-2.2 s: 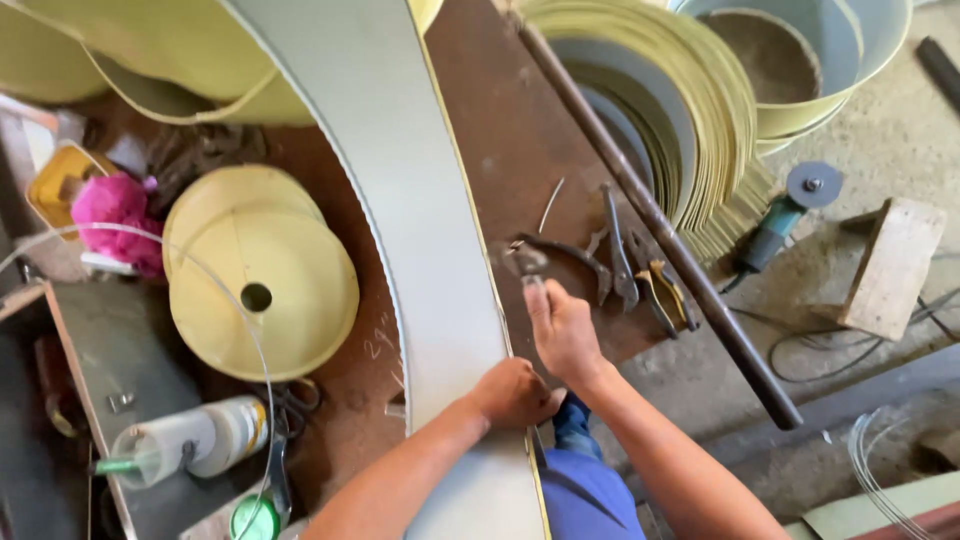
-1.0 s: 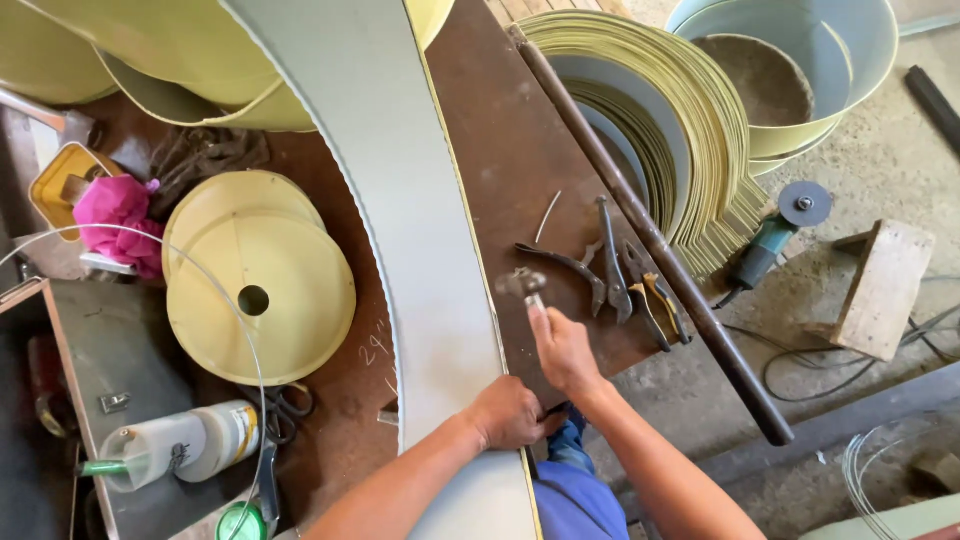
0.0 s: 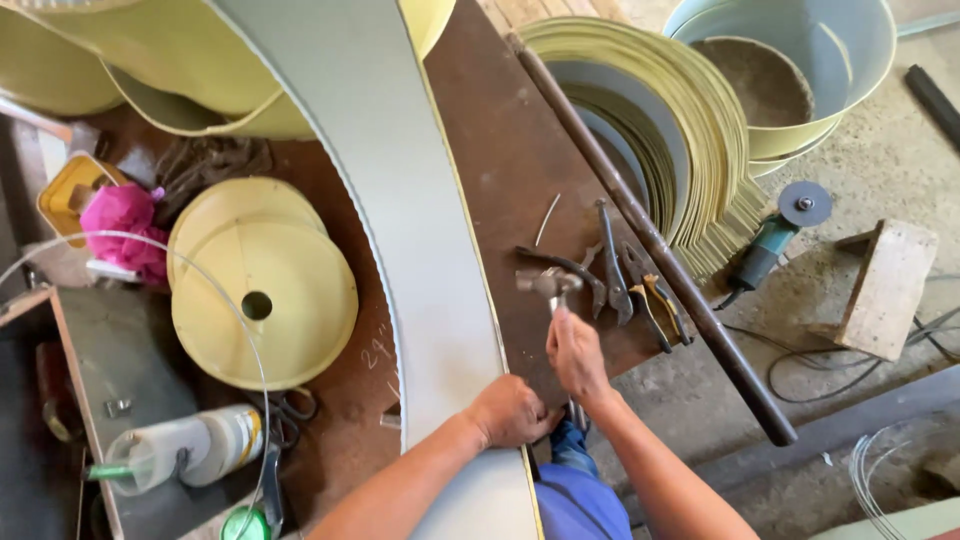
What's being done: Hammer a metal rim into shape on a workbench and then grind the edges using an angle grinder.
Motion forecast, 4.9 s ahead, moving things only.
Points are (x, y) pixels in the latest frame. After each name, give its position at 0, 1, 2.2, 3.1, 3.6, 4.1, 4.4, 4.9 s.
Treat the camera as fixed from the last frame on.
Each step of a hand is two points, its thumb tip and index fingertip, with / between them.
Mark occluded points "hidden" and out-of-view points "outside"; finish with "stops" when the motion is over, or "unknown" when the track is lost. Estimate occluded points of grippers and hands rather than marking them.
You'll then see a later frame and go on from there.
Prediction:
large sheet-metal rim: (417, 225) (426, 233) (426, 232) (435, 251) (304, 377) (483, 249) (524, 229) (543, 214)
steel-handled hammer: (557, 300) (532, 301) (537, 307) (556, 327) stops
left hand: (559, 413)/(527, 422) (558, 411)/(542, 414) (562, 422)/(532, 431) (501, 315)/(512, 299) (505, 314)/(506, 292) (516, 335)/(506, 303) (527, 326)/(510, 295) (551, 310)/(532, 311)
right hand: (560, 310)/(555, 345) (526, 313)/(535, 333) (537, 316)/(549, 333) outside/(533, 525) outside (881, 190)/(825, 215) (873, 126)/(816, 143) outside

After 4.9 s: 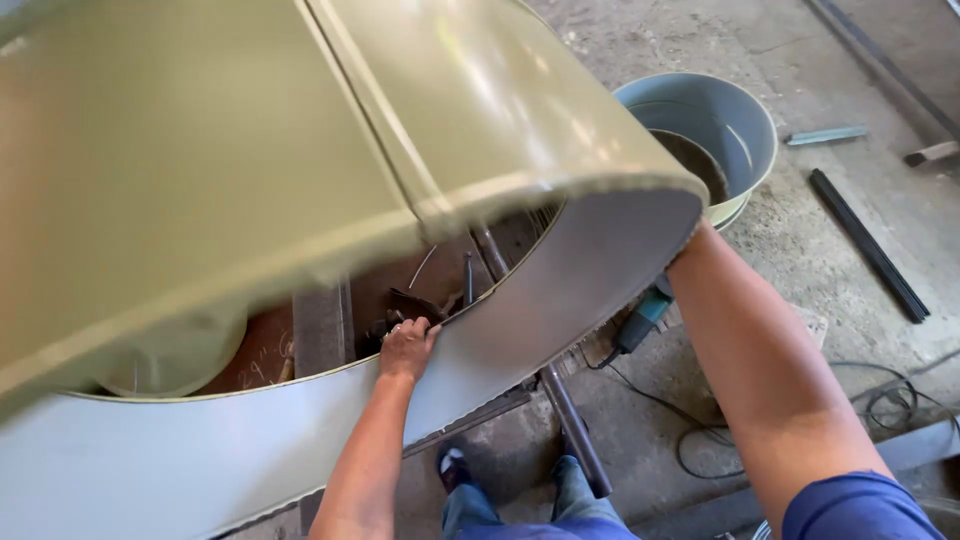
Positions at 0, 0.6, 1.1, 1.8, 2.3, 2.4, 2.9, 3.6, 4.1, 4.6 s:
large sheet-metal rim: (390, 225) (391, 376) (447, 365) (428, 346) (407, 222) (399, 218) (431, 228) (503, 199) (474, 213) (418, 386)
teal angle grinder: (645, 315) (645, 315) (645, 315) (666, 295) (685, 298) (652, 307) (565, 273) (547, 295) (565, 278) (548, 317)
left hand: (439, 330)/(423, 330) (444, 329)/(431, 339) (442, 331)/(422, 346) (442, 323)/(424, 344) (468, 275)/(451, 276) (477, 261)/(460, 261) (574, 398)/(585, 343) (356, 168)/(343, 166) (263, 185)/(266, 187) (191, 389)/(196, 377)
right hand: (725, 93)/(671, 95) (666, 88)/(638, 100) (688, 261)/(676, 280) (650, 300)/(655, 310) (689, 334)/(673, 305) (670, 344)/(648, 314) (572, 292)/(544, 305) (553, 318)/(542, 326) (568, 318)/(569, 309) (558, 354)/(576, 314)

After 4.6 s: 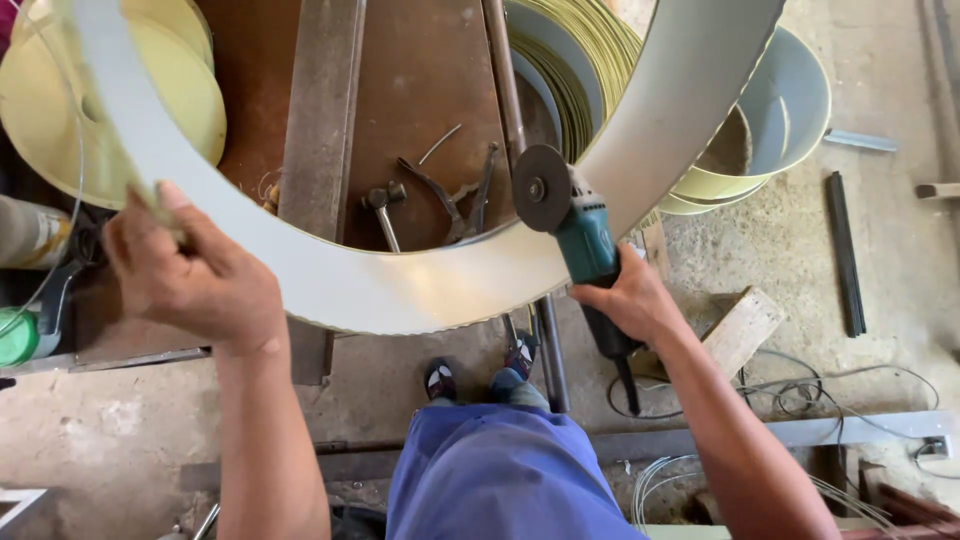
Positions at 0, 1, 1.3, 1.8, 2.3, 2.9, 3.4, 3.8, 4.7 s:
large sheet-metal rim: (435, 278) (452, 294) (508, 285) (487, 257) (476, 268) stops
left hand: (161, 191)/(167, 179) (278, 299)/(242, 276) (270, 294)/(253, 290) (493, 317)/(515, 286) stops

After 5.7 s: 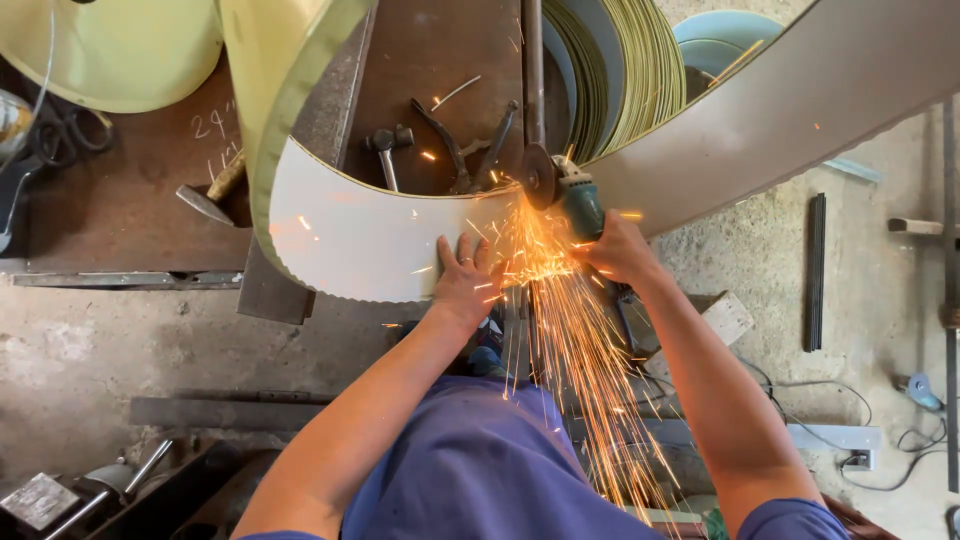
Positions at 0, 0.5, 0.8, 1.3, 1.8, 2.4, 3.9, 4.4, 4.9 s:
teal angle grinder: (579, 206) (578, 205) (580, 204) (585, 209) (567, 202) (556, 179) (695, 307) (655, 281) (634, 265)
left hand: (494, 287)/(506, 259) (498, 285)/(507, 261) (495, 281)/(510, 257) (491, 280)/(512, 256) (495, 281)/(534, 260) (503, 284)/(542, 272) (522, 266)/(565, 236) unknown
right hand: (574, 250)/(593, 232) (573, 250)/(598, 227) (574, 253)/(599, 230) (573, 244)/(599, 233) (559, 220)/(562, 226) (541, 191)/(541, 205) (670, 320)/(672, 312) (640, 275)/(641, 285) (619, 258)/(631, 276)

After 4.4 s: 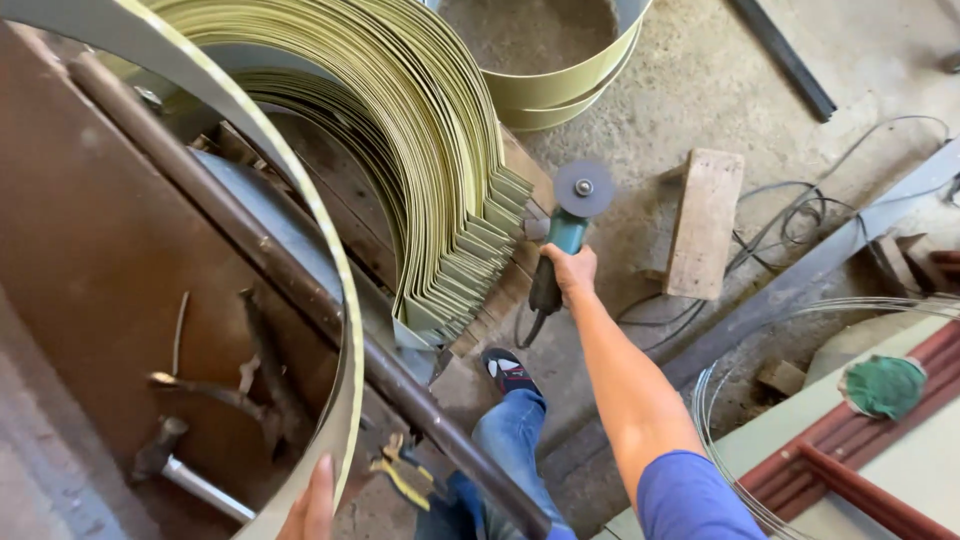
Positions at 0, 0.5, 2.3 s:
teal angle grinder: (567, 234) (541, 217) (527, 450)
right hand: (546, 247)/(560, 248) (519, 228)/(549, 227) (334, 523)/(336, 494)

